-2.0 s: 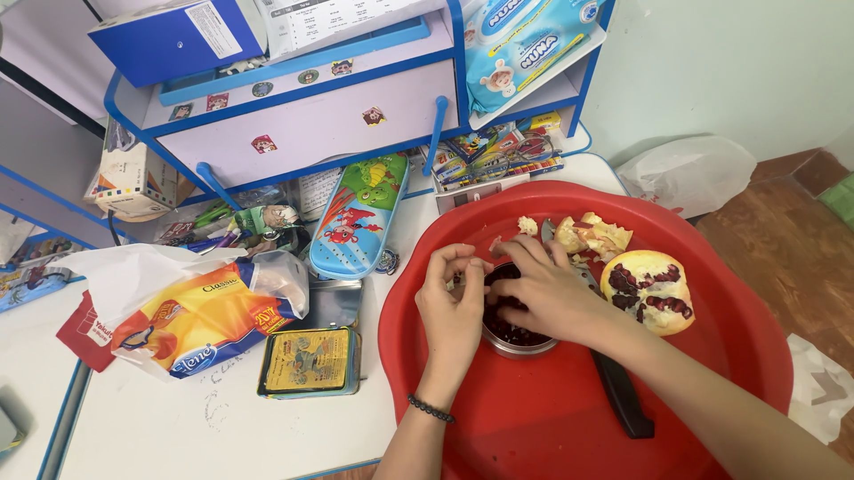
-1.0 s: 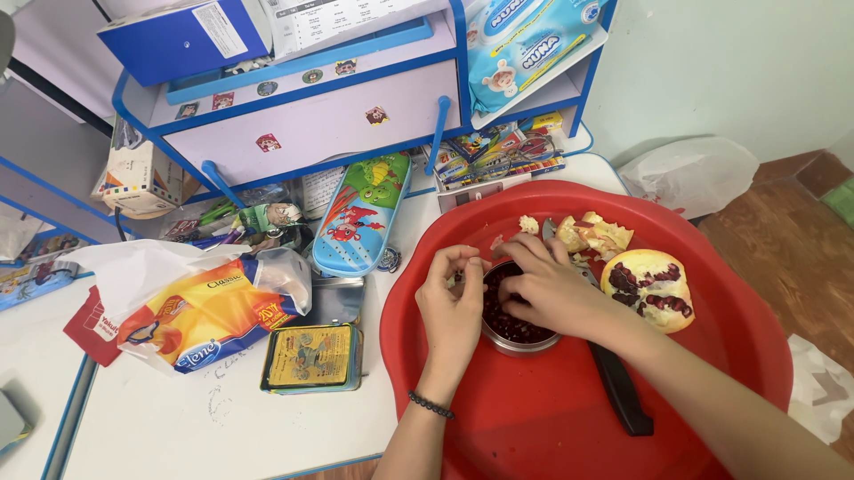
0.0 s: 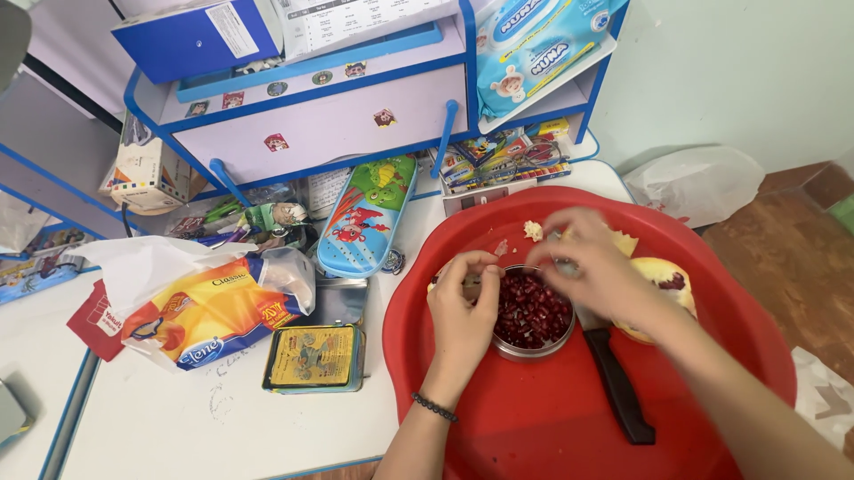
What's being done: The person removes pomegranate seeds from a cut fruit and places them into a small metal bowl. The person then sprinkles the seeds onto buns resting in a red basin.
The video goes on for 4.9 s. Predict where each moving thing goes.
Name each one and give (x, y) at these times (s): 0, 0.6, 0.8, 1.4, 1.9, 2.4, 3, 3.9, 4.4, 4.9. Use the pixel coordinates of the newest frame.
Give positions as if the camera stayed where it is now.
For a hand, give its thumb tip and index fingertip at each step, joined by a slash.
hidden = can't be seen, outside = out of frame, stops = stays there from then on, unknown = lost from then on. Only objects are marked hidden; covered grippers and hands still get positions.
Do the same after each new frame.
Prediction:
left hand: (491, 267)/(494, 260) (490, 266)/(493, 261) (490, 267)/(493, 263) (489, 264)/(493, 261) (490, 265)/(495, 261) (492, 265)/(495, 262) (495, 266)/(498, 263) (516, 281)/(516, 276) (508, 273)/(508, 271) (467, 259)/(474, 254)
right hand: (549, 274)/(539, 264) (513, 305)/(507, 287) (513, 301)/(507, 286) (530, 287)/(526, 280) (544, 301)/(533, 298) (533, 314)/(525, 309) (537, 304)/(535, 298) (557, 308)/(551, 297) (560, 301)/(559, 293) (574, 255)/(575, 250)

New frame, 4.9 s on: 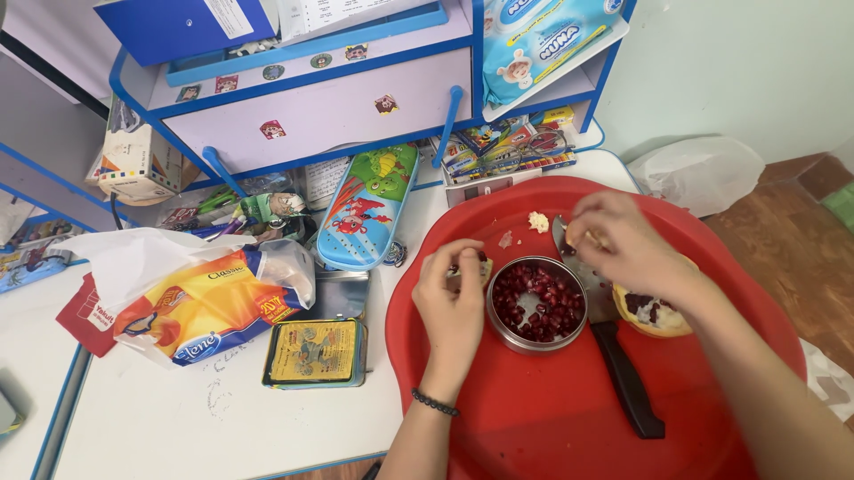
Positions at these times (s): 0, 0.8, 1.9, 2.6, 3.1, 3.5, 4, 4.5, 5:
smaller torn pomegranate piece: (466, 271) (466, 271) (466, 271) (467, 272) (462, 272) (503, 254) (507, 269) stops
left hand: (472, 251)/(478, 247) (487, 256)/(495, 253) (444, 258)/(442, 246) (471, 283)/(441, 260) (465, 276)/(435, 257) (498, 274)/(482, 238) (506, 279)/(490, 243) stops
right hand: (579, 248)/(581, 242) (556, 289)/(549, 276) (589, 250)/(590, 242) (561, 251)/(560, 241) (552, 240)/(551, 232) (529, 255)/(525, 230) (532, 273)/(526, 254) stops

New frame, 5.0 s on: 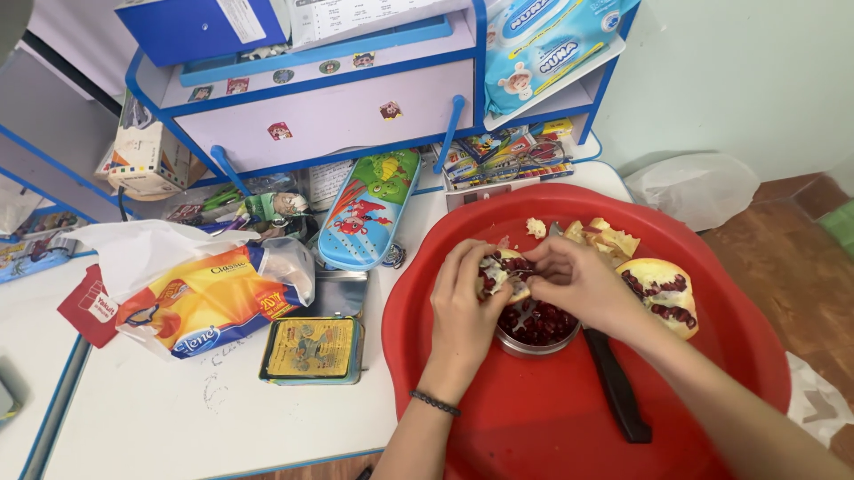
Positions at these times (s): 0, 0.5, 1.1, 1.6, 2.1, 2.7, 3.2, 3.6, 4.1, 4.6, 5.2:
left hand: (507, 285)/(490, 249) (505, 282)/(488, 247) (496, 278)/(481, 243) (508, 295)/(503, 254) (504, 289)/(496, 247) (498, 283)/(488, 249) (499, 277)/(484, 243) (506, 282)/(487, 246) (496, 276)/(479, 243) (532, 290)/(491, 267) (513, 279)/(501, 259)
right hand: (528, 284)/(527, 266) (537, 275)/(533, 268) (545, 253)/(526, 255) (526, 274)/(529, 279) (539, 274)/(531, 277) (547, 265)/(528, 270) (534, 274)/(526, 270) (519, 288)/(515, 261) (526, 289)/(516, 254) (542, 285)/(524, 249) (537, 272)/(537, 277)

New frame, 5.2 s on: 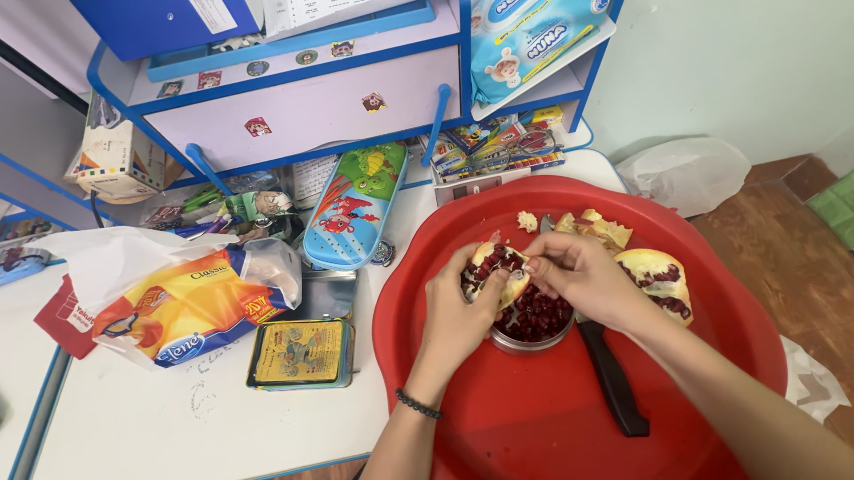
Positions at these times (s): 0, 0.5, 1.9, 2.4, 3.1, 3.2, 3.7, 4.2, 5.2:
smaller torn pomegranate piece: (495, 273) (497, 271) (495, 265) (490, 266) (491, 257) (489, 254) (464, 249) (464, 250) (500, 265)
left hand: (503, 273)/(491, 252) (512, 281)/(494, 252) (508, 273)/(487, 248) (494, 259)/(481, 244) (504, 259)/(482, 232) (502, 256)/(478, 229) (467, 247)/(448, 227) (467, 248)/(449, 226) (506, 285)/(481, 229)
right hand: (528, 264)/(528, 269) (530, 264)/(533, 269) (527, 264)/(525, 247) (521, 278)/(508, 264) (536, 270)/(527, 272) (540, 263)/(530, 261) (507, 321)/(501, 312) (505, 304)/(505, 298) (540, 254)/(521, 244)

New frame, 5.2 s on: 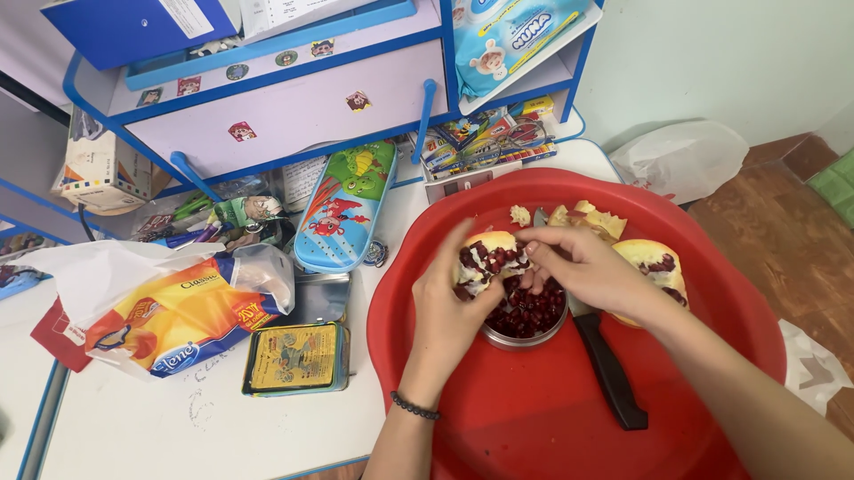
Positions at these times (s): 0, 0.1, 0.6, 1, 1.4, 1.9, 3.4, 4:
smaller torn pomegranate piece: (491, 261) (487, 263) (482, 258) (502, 265) (515, 270) (514, 269) (525, 272) (513, 265)
larger pomegranate half: (645, 280) (645, 280) (645, 280) (645, 280) (645, 280) (645, 280) (645, 280) (655, 296)
left hand: (497, 282)/(470, 226) (496, 278)/(467, 232) (489, 273)/(460, 230) (504, 280)/(482, 237) (508, 283)/(492, 233) (502, 273)/(495, 234) (495, 265)/(495, 236) (478, 255)/(485, 237)
right hand: (531, 249)/(512, 240) (530, 252)/(512, 243) (605, 168)/(529, 205) (541, 231)/(517, 243) (530, 238)/(522, 263) (531, 238)/(524, 264) (531, 238)/(533, 249) (623, 256)/(615, 249)

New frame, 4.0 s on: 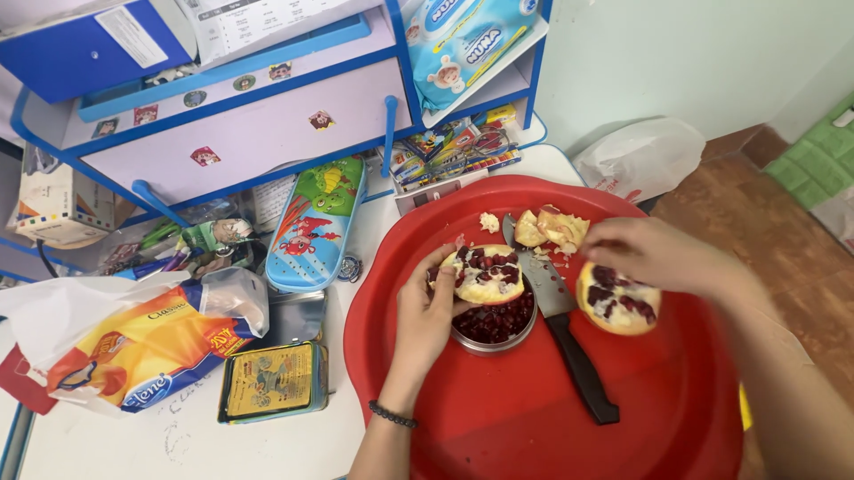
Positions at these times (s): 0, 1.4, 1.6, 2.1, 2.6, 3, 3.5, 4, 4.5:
smaller torn pomegranate piece: (484, 273) (458, 257) (455, 255) (451, 256) (447, 254) (459, 261) (447, 249) (455, 247) (433, 247)
larger pomegranate half: (619, 295) (649, 318) stops
left hand: (449, 266)/(456, 247) (420, 260)/(425, 238) (418, 259)/(422, 237) (415, 259)/(419, 236) (418, 263)/(418, 238) (483, 285)/(454, 257) (443, 266)/(425, 243) (440, 265)/(427, 244) (423, 267)/(410, 247)
right hand: (589, 258)/(583, 251) (507, 288)/(507, 282) (511, 291)/(509, 288) (515, 285)/(507, 278) (510, 265)/(512, 265) (493, 269)/(494, 261) (518, 279)/(515, 274) (499, 299)/(489, 291) (500, 309)/(491, 297)

